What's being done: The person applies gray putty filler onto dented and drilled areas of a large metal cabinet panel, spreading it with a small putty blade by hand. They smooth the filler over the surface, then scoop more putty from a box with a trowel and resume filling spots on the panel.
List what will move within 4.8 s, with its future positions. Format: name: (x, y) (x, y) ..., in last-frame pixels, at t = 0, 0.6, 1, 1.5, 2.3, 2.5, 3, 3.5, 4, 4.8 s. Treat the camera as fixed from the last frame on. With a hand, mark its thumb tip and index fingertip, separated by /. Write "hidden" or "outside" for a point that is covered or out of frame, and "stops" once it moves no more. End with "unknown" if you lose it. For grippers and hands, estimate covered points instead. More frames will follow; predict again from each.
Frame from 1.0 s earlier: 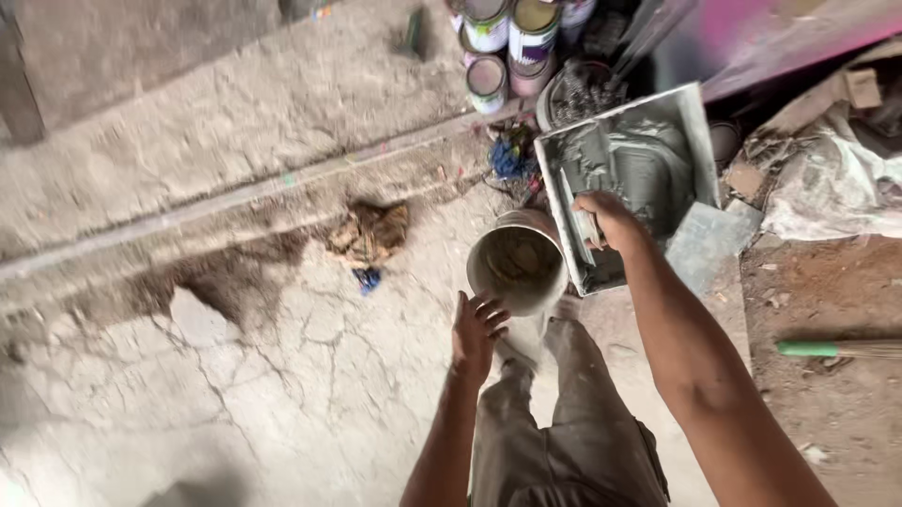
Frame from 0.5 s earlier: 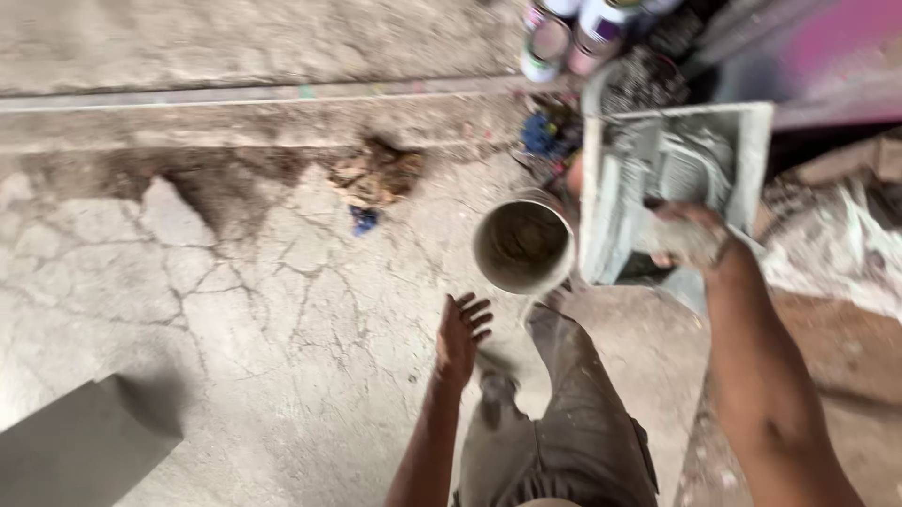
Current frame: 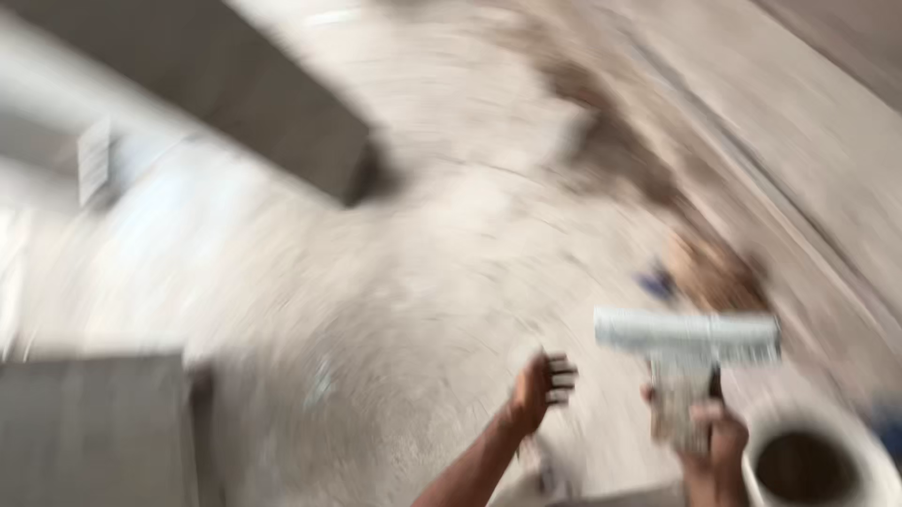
wide putty knife with gray filler: (685, 358) (249, 231) (83, 266) (28, 208) outside outside outside outside outside outside
left hand: (546, 342)/(576, 353) (252, 255)/(257, 251) (99, 279)/(112, 273) (32, 220)/(48, 217) outside outside outside outside outside outside
right hand: (703, 413)/(681, 351) (274, 249)/(258, 232) (124, 244)/(110, 237) (28, 200)/(0, 192) outside outside outside outside outside outside

